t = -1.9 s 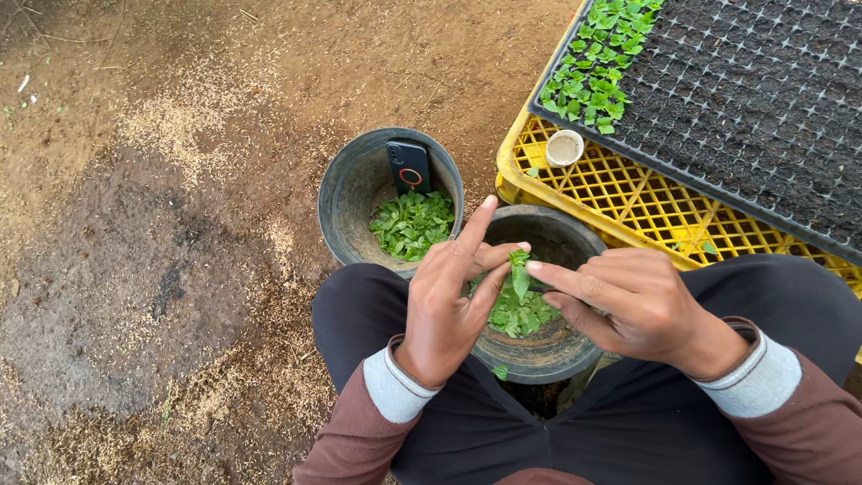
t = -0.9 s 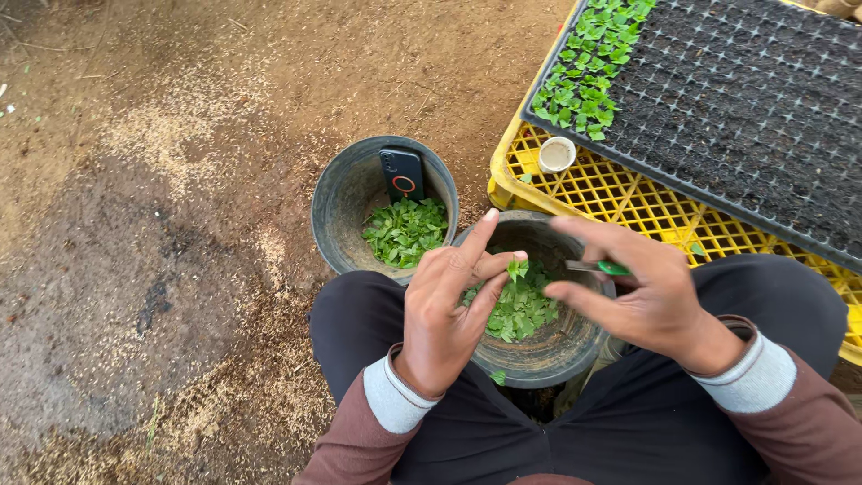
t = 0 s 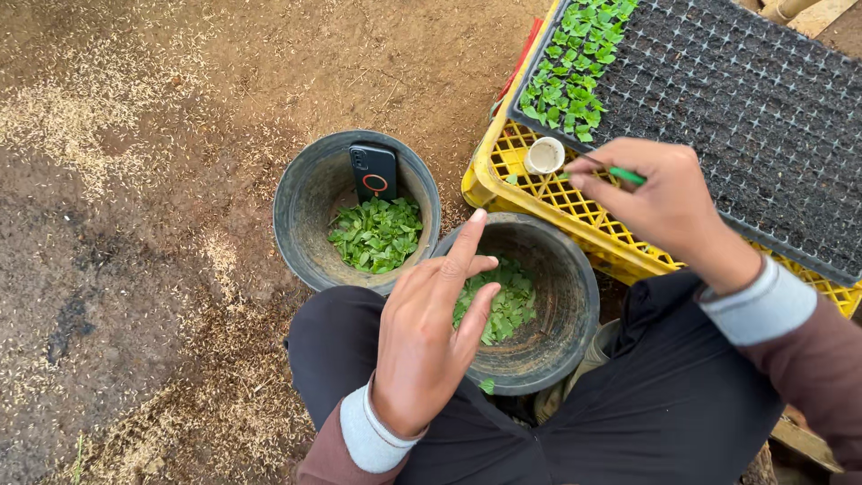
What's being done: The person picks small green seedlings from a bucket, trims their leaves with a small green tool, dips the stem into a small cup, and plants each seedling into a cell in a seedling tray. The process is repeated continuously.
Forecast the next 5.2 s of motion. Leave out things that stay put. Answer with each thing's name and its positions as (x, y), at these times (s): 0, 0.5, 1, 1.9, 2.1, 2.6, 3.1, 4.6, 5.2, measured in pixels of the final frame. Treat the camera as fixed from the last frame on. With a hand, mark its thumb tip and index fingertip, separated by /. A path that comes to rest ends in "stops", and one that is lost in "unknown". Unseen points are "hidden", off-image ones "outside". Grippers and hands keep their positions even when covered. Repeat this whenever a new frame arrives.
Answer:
small green-handled knife: (616, 171) (555, 149) (558, 146) (635, 70) (634, 71) (641, 77) (600, 203) (593, 187) (565, 243)
small green seedling: (564, 176) hidden hidden (613, 75) (611, 77) (609, 77) hidden hidden hidden
small green seedling: hidden hidden hidden hidden hidden hidden hidden (343, 180) (503, 247)
left hand: (492, 288)/(473, 212) (475, 286)/(458, 205) (473, 287)/(461, 212) (472, 294)/(460, 228) (471, 295)/(460, 227) (433, 255)/(412, 190) (334, 216)/(330, 197) (327, 192)/(334, 176) (488, 252)/(494, 238)
right hand: (580, 183)/(575, 170) (557, 158)/(550, 147) (555, 154)/(549, 151) (624, 78)/(624, 73) (623, 78)/(623, 73) (622, 81)/(624, 65) (573, 206)/(580, 197) (567, 193)/(566, 179) (525, 250)/(519, 227)

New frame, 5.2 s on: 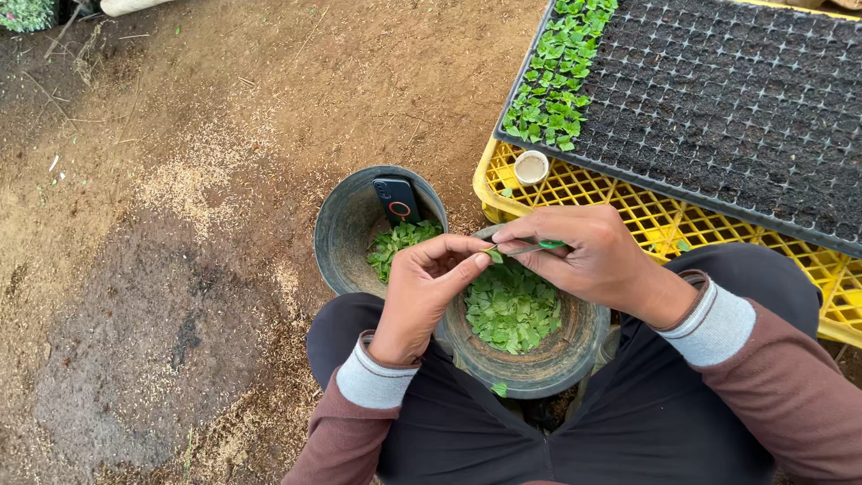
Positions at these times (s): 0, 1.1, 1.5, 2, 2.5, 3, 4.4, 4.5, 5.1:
small green-handled knife: (541, 245) (529, 210) (532, 222) (536, 238) (539, 254) hidden (537, 260) (536, 260) (555, 242)
small green seedling: (493, 253) (476, 252) (462, 240) (476, 242) (478, 247) (479, 246) (483, 261) stops
left hand: (484, 259)/(490, 248) (471, 262)/(469, 247) (463, 257)/(462, 244) (474, 262)/(475, 247) (472, 260)/(474, 249) (474, 262)/(476, 250) (487, 276)/(478, 252) (484, 273)/(477, 255) (481, 270)/(477, 252)
right hand: (510, 254)/(499, 234) (527, 216)/(521, 212) (513, 270)/(484, 250) (513, 275)/(479, 259) (516, 263)/(495, 233) (522, 269)/(501, 254) (516, 269)/(495, 250) (515, 272)/(495, 252) (517, 264)/(508, 230)

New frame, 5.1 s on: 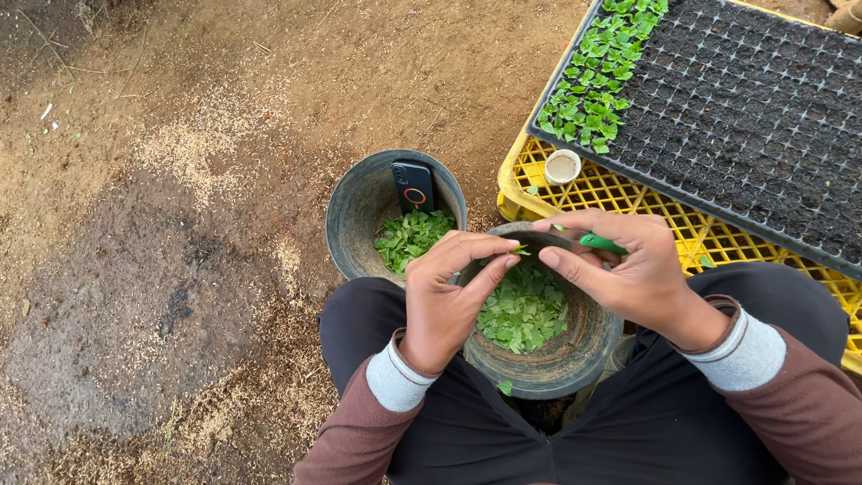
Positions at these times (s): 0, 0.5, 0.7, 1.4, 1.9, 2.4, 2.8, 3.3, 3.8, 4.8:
small green-handled knife: (590, 240) (581, 247) (610, 201) (583, 166) (586, 169) (675, 89) (684, 74) (670, 77) (676, 70) (665, 78)
small green seedling: (521, 249) (530, 257) hidden hidden hidden (635, 111) (640, 100) (645, 87) (642, 84) (634, 88)
left hand: (512, 261)/(511, 242) (524, 269)/(517, 212) (515, 266)/(509, 207) (479, 255)/(473, 208) (474, 257)/(467, 210) (471, 254)/(466, 210) (476, 258)/(471, 216) (477, 262)/(474, 220) (475, 256)/(470, 215) (458, 235)/(451, 197)
right hand: (547, 258)/(542, 223) (543, 266)/(541, 247) (576, 215)/(572, 202) (569, 173)/(571, 164) (578, 177)/(574, 175) (640, 106)/(647, 107) (656, 81)/(665, 74) (650, 81)/(661, 73) (666, 74)/(657, 69) (658, 81)/(645, 72)

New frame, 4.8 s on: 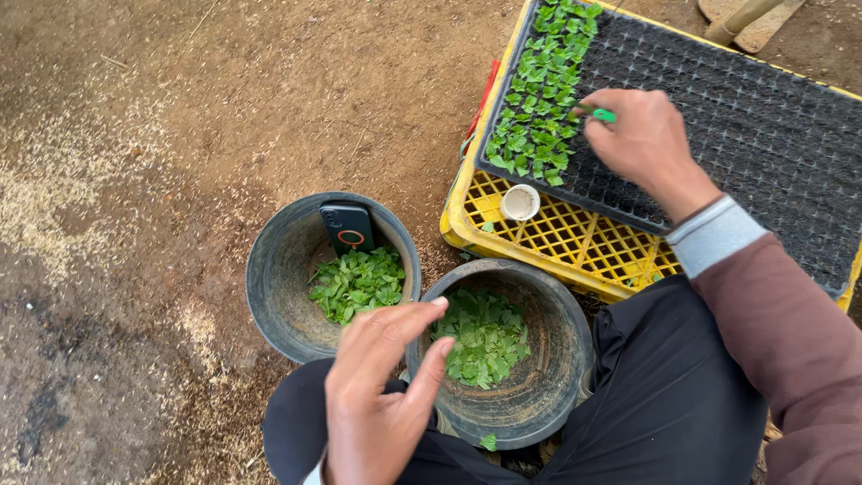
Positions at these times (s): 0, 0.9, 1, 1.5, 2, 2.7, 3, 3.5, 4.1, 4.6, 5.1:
small green-handled knife: (598, 113) (588, 278) (586, 278) (583, 274) hidden hidden hidden hidden hidden hidden hidden
small green seedling: hidden hidden hidden (377, 288) (435, 339) (511, 356) (508, 353) (474, 337) (500, 347) (486, 341) (504, 353)
left hand: (446, 339)/(434, 299) (393, 307)/(392, 295) (395, 308)/(393, 295) (365, 290)/(365, 286) (407, 345)/(415, 339) (484, 350)/(494, 354) (483, 352)/(495, 352) (459, 346)/(469, 347) (480, 356)/(485, 350) (471, 352)/(480, 353) (489, 364)/(496, 360)
right hand: (593, 117)/(578, 105) (562, 282)/(575, 278) (560, 285)/(573, 280) (558, 281)/(565, 272) (533, 348)/(523, 337) (545, 377)/(531, 371) (538, 379)/(524, 373) (563, 390)/(540, 392) (540, 375)/(520, 378) (555, 385)/(532, 391) (557, 390)/(532, 395)

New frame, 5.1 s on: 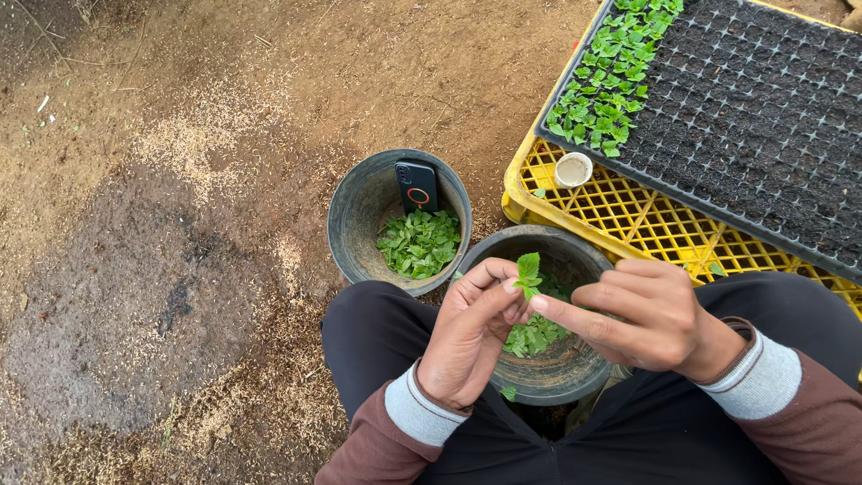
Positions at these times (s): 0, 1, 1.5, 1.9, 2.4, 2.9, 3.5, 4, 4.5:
small green-handled knife: hidden (589, 292) (601, 290) (618, 278) (641, 260) (625, 281) (627, 238) (610, 167) (595, 174)
small green seedling: (528, 275) (540, 299) (545, 304) (526, 291) (544, 289) (549, 271) (554, 253) hidden hidden
left hand: (513, 282)/(520, 280) (518, 295)/(525, 296) (524, 297)/(531, 297) (511, 286)/(516, 288) (524, 305)/(521, 294) (535, 315)/(536, 298) (515, 292)/(506, 278) (478, 283)/(466, 264) (469, 289)/(459, 269)
right hand: (572, 315)/(540, 299) (572, 300)/(547, 280) (574, 298)/(551, 285) (582, 293)/(569, 268) (567, 282)/(559, 253) (564, 317)/(545, 294) (572, 254)/(561, 247) (600, 176)/(591, 171) (598, 179)/(599, 175)

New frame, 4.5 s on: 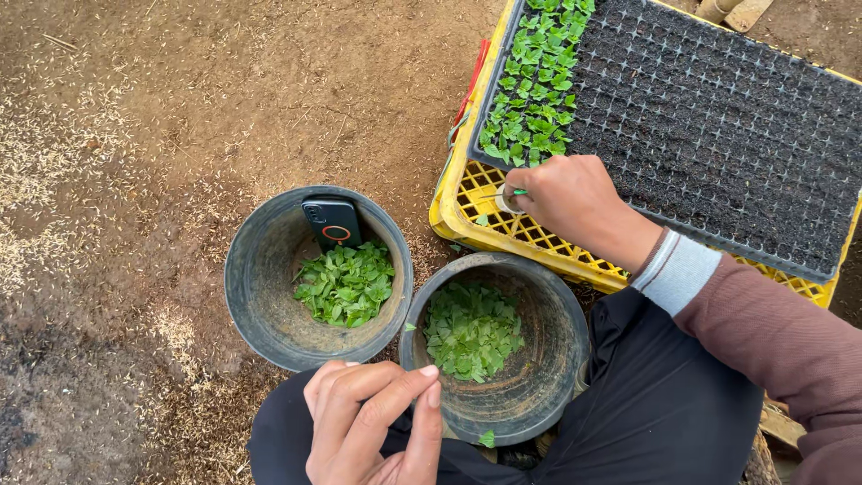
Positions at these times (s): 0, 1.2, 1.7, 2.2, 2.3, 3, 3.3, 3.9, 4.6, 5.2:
small green-handled knife: (515, 191) (596, 76) (635, 112) (557, 327) (555, 326) (559, 326) (543, 306) (578, 353) (587, 324) (593, 322)
small green seedling: hidden hidden hidden hidden hidden hidden (338, 273) (502, 328) (523, 339) (537, 350)
left hand: (435, 382)/(423, 370) (443, 383)/(435, 371) (329, 362)/(316, 359) (370, 289)/(374, 278) (371, 291)/(381, 278) (359, 308)/(357, 299) (335, 274)/(332, 274) (492, 331)/(488, 318) (506, 352)/(510, 330) (539, 375)/(543, 342)
right hand: (519, 196)/(519, 192) (585, 86)/(588, 64) (599, 138)/(612, 127) (552, 342)/(544, 324) (552, 340)/(544, 322) (559, 336)/(549, 321) (531, 319)/(530, 302) (521, 351)/(526, 323) (540, 334)/(532, 316) (561, 343)/(546, 343)

